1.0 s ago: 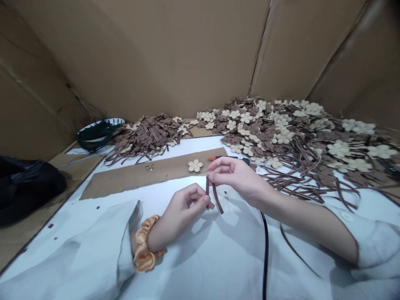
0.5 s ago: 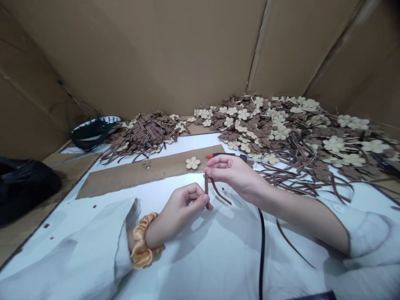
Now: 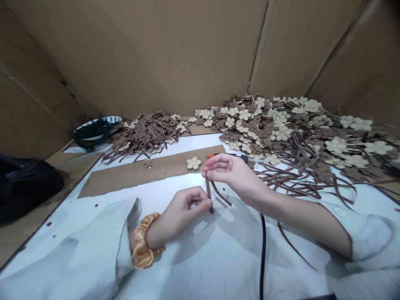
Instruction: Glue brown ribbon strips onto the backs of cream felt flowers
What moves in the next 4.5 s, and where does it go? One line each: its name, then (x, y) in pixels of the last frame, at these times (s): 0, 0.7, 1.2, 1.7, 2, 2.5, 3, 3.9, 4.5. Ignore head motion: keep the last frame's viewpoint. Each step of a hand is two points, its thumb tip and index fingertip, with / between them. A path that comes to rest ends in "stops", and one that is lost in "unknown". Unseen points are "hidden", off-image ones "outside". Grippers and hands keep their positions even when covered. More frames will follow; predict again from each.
brown ribbon strip: (210, 184) (215, 197) (205, 195) (209, 195) (205, 195) (198, 190) (201, 190) (205, 187) (208, 194)
left hand: (213, 199)/(209, 209) (199, 186)/(198, 192) (193, 178)/(190, 185) (199, 177)/(199, 184) (197, 178)/(193, 187) (191, 175)/(187, 183) (194, 179)/(191, 189) (190, 168)/(191, 175) (188, 169)/(192, 164)
right hand: (206, 177)/(207, 166) (202, 187)/(203, 172) (201, 192)/(197, 188) (197, 185)/(200, 189) (197, 189)/(197, 193) (198, 196)/(197, 197) (197, 187)/(197, 188) (202, 185)/(204, 188) (202, 188)/(207, 186)

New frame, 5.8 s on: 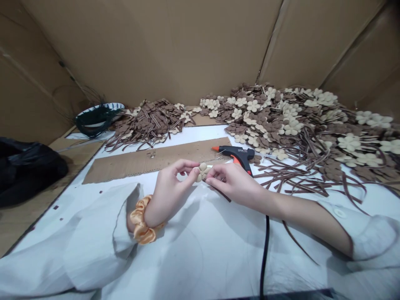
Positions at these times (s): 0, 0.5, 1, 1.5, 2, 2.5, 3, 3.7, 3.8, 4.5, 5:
brown ribbon strip: (217, 190) (214, 185) (214, 185) (213, 184) (213, 185) (213, 186) (214, 184) (213, 184) (213, 180) (210, 181) (211, 174)
left hand: (199, 170)/(198, 168) (198, 173)/(198, 171) (200, 177)/(200, 174) (200, 178)/(201, 176) (201, 177)/(201, 175) (207, 178)/(202, 172) (207, 178)/(202, 173) (207, 179)/(203, 172) (208, 178)/(204, 169) (204, 176)/(197, 188) (202, 175)/(195, 187)
right hand: (208, 180)/(208, 187) (207, 178)/(209, 185) (208, 176)/(210, 183) (209, 177)/(210, 183) (208, 179)/(211, 171) (209, 179)/(209, 178) (208, 178)/(207, 182) (207, 176)/(206, 181) (209, 173)/(207, 177) (209, 171)/(209, 166) (208, 181)/(206, 173)

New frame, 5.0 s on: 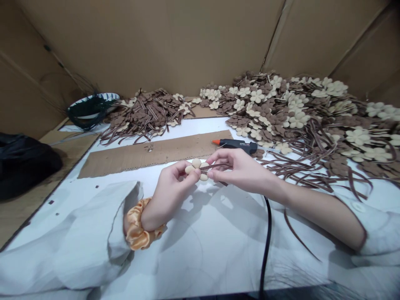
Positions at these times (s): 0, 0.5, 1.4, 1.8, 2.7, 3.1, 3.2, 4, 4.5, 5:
brown ribbon strip: (211, 169) (211, 169) (209, 165) (206, 162) (205, 160) (204, 168) (204, 167) (210, 167) (202, 156) (201, 156)
cream felt flower: (196, 169) (197, 169) (193, 164) (190, 162) (188, 160) (191, 163) (191, 163) (199, 165) (187, 152) (185, 150)
left hand: (202, 170)/(194, 182) (201, 171)/(193, 182) (199, 166)/(193, 176) (194, 163)/(189, 173) (191, 159)/(189, 170) (196, 165)/(189, 175) (196, 164)/(189, 175) (202, 166)/(198, 174) (189, 153)/(189, 162) (187, 150)/(186, 161)
right hand: (208, 176)/(205, 167) (206, 173)/(206, 169) (207, 164)/(210, 167) (209, 154)/(213, 160) (206, 165)/(209, 160) (207, 162)/(210, 163) (205, 166)/(209, 164) (204, 171)/(208, 170) (209, 161)/(208, 154) (210, 152)/(209, 157)

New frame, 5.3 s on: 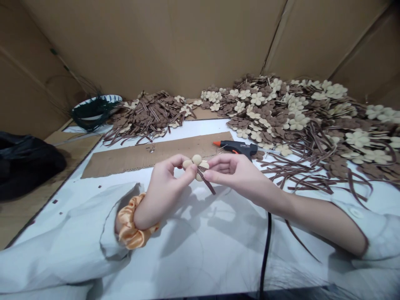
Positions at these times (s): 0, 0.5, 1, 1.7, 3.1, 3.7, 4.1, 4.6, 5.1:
brown ribbon strip: (206, 176) (214, 165) (206, 173) (191, 153) hidden hidden hidden hidden hidden
cream felt flower: (196, 166) (203, 160) (197, 161) (178, 139) hidden hidden hidden hidden hidden
black and orange hot glue gun: (241, 148) (241, 148) (241, 148) (241, 148) (247, 147) (285, 135) (299, 131) (299, 133) (271, 152)
cream felt flower: hidden hidden hidden hidden hidden hidden hidden (218, 99) (207, 171)
left hand: (198, 165)/(194, 175) (196, 157)/(201, 157) (204, 163)/(199, 151) (184, 143)/(182, 135) (150, 83)/(147, 81) (181, 98)/(171, 92) (228, 111)/(225, 107) (224, 104)/(223, 110) (204, 168)/(211, 166)
right hand: (201, 175)/(206, 171) (212, 168)/(219, 170) (203, 169)/(208, 163) (221, 171)/(224, 176) (254, 163)/(253, 158) (273, 147)/(279, 156) (283, 141)/(286, 154) (280, 144)/(285, 157) (258, 161)/(267, 181)

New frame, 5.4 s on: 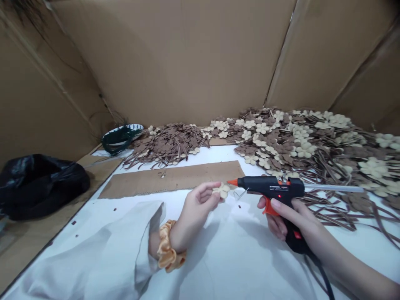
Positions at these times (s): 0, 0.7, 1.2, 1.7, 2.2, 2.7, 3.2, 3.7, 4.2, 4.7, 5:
black and orange hot glue gun: (278, 190) (273, 197) (272, 196) (272, 196) (274, 196) (275, 196) (276, 196) (276, 197) (277, 205) (272, 186) (250, 176)
cream felt flower: (222, 191) (222, 188) (222, 189) (223, 189) (223, 188) (223, 189) (223, 189) (222, 189) (222, 188) (213, 183) (204, 182)
left hand: (223, 194)/(221, 186) (226, 195)/(221, 187) (226, 198)/(220, 188) (227, 196)/(220, 189) (226, 197)/(221, 189) (226, 197)/(221, 189) (226, 197)/(220, 189) (226, 196)/(220, 189) (226, 195)/(220, 189) (217, 191)/(210, 184) (207, 189)/(202, 182)
right hand: (268, 198)/(260, 210) (263, 205)/(256, 217) (262, 205)/(275, 232) (261, 206)/(266, 223) (261, 207)/(275, 231) (262, 207)/(280, 238) (262, 208)/(281, 239) (262, 209)/(277, 233) (262, 217)/(256, 212) (259, 200)/(266, 204) (242, 186)/(250, 197)

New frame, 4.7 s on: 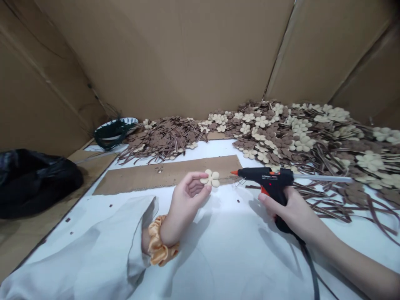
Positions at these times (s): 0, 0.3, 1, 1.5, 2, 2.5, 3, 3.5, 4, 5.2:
black and orange hot glue gun: (271, 181) (249, 171) (243, 174) (237, 173) stops
cream felt flower: (211, 178) (202, 177) (201, 173) (198, 172) (198, 175) stops
brown ribbon strip: hidden hidden hidden hidden (297, 149) (276, 159) (215, 199) (214, 217) (216, 208) (218, 198)
left hand: (214, 186)/(208, 179) (205, 184)/(199, 177) (204, 179)/(198, 172) (201, 177)/(197, 171) (199, 179)/(196, 173) (199, 184)/(194, 173) (192, 180)/(195, 177) (206, 202)/(207, 197) (208, 204)/(210, 199) (208, 195)/(212, 192)
right hand: (257, 194)/(264, 198) (240, 181)/(248, 191) (245, 171)/(264, 184) (298, 149)/(293, 148) (301, 147)/(298, 149) (286, 152)/(281, 151) (221, 191)/(215, 195) (214, 203)/(210, 204) (217, 197)/(220, 193) (215, 195)/(225, 187)

